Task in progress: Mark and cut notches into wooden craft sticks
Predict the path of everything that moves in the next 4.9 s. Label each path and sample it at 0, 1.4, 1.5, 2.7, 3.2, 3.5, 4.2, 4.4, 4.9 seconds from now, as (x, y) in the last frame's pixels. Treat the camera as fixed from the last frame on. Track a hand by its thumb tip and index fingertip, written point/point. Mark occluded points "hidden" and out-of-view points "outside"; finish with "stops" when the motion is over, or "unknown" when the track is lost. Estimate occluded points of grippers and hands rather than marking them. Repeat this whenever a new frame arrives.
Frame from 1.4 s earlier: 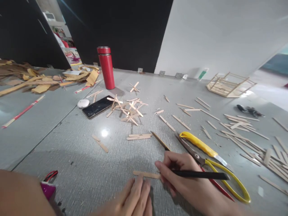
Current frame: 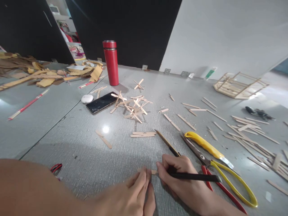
black pen: (190, 176) (191, 174) (191, 174) (192, 173) (191, 174) (189, 172) (186, 170) stops
left hand: (147, 195)/(152, 183) (141, 191)/(151, 181) (141, 191)/(151, 182) (141, 193)/(150, 182) (142, 192)/(151, 183) (143, 194)/(151, 183) stops
right hand: (157, 162)/(174, 177) (155, 165)/(170, 180) (155, 165)/(170, 181) (156, 164)/(172, 179) (155, 163)/(171, 179) (155, 159)/(168, 177) stops

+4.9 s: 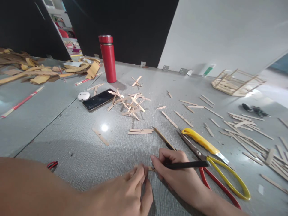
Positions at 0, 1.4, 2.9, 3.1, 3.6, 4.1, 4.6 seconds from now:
black pen: (182, 165) (190, 176) (181, 168) (180, 167) (180, 168) (179, 167) (183, 164)
right hand: (151, 155)/(165, 171) (156, 157)/(171, 171) (154, 156)/(167, 171) (152, 156)/(166, 171) (151, 158)/(165, 172) (151, 159)/(169, 171) (153, 154)/(165, 170)

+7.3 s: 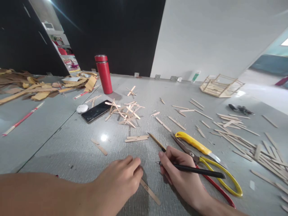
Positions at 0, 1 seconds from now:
black pen: (191, 170) (196, 176)
wooden craft stick: (149, 191) (154, 155)
left hand: (126, 177)/(134, 176) (143, 154)/(143, 164)
right hand: (157, 153)/(166, 170) (164, 151)/(166, 163)

